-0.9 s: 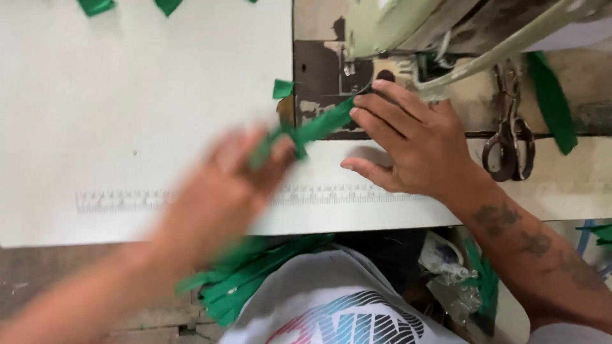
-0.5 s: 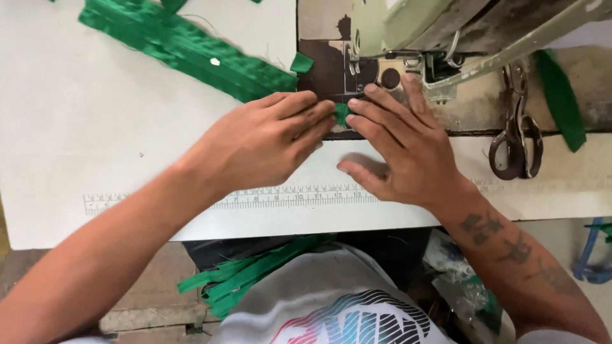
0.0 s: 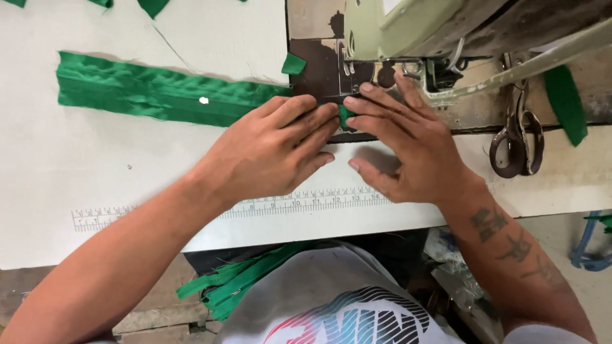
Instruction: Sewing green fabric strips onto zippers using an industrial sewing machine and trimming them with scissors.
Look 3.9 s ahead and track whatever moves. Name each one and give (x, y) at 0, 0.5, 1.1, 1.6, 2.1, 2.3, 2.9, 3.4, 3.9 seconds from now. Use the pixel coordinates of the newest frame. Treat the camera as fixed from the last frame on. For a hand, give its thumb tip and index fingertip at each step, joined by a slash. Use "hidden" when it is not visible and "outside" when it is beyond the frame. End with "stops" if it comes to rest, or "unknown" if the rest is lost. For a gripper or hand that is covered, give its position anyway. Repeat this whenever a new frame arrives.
green zipper with fabric strip: (206, 98) (204, 99) (205, 101) (205, 101) (209, 103) (209, 103) (212, 106) (211, 105) (204, 81)
left hand: (338, 157)/(335, 120) (341, 153)/(343, 118) (342, 153)/(346, 117) (330, 149)/(330, 119) (339, 154)/(344, 120) (340, 152)/(349, 118) (340, 166)/(342, 124) (338, 165)/(342, 121) (337, 134)/(340, 84)
right hand: (348, 157)/(349, 124) (353, 131)/(353, 120) (360, 127)/(360, 115) (357, 128)/(359, 114) (355, 129)/(351, 119) (364, 128)/(361, 115) (386, 133)/(374, 109) (365, 145)/(355, 123) (366, 120)/(356, 86)

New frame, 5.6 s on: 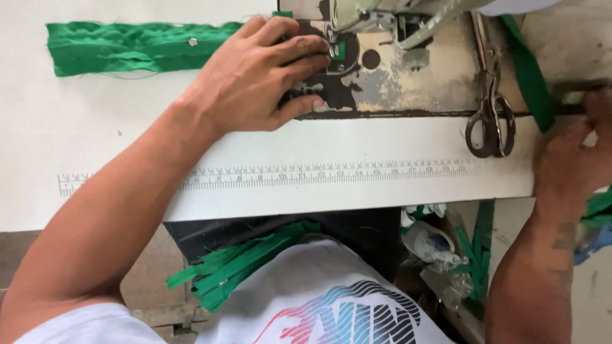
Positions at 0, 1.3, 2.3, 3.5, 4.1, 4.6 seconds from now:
metal scissors with dark handles: (489, 96) (489, 96) (489, 96) (484, 85) (436, 204) (500, 120)
left hand: (327, 104)/(331, 56) (262, 108)/(289, 124) (382, 53)/(370, 90) (299, 120)/(303, 122) (357, 167)/(346, 164) (312, 28)/(321, 31)
right hand: (588, 115)/(596, 98) (405, 165)/(404, 148) (332, 187)/(314, 167) (459, 27)/(488, 19) (392, 202)/(409, 203) (458, 91)/(471, 68)

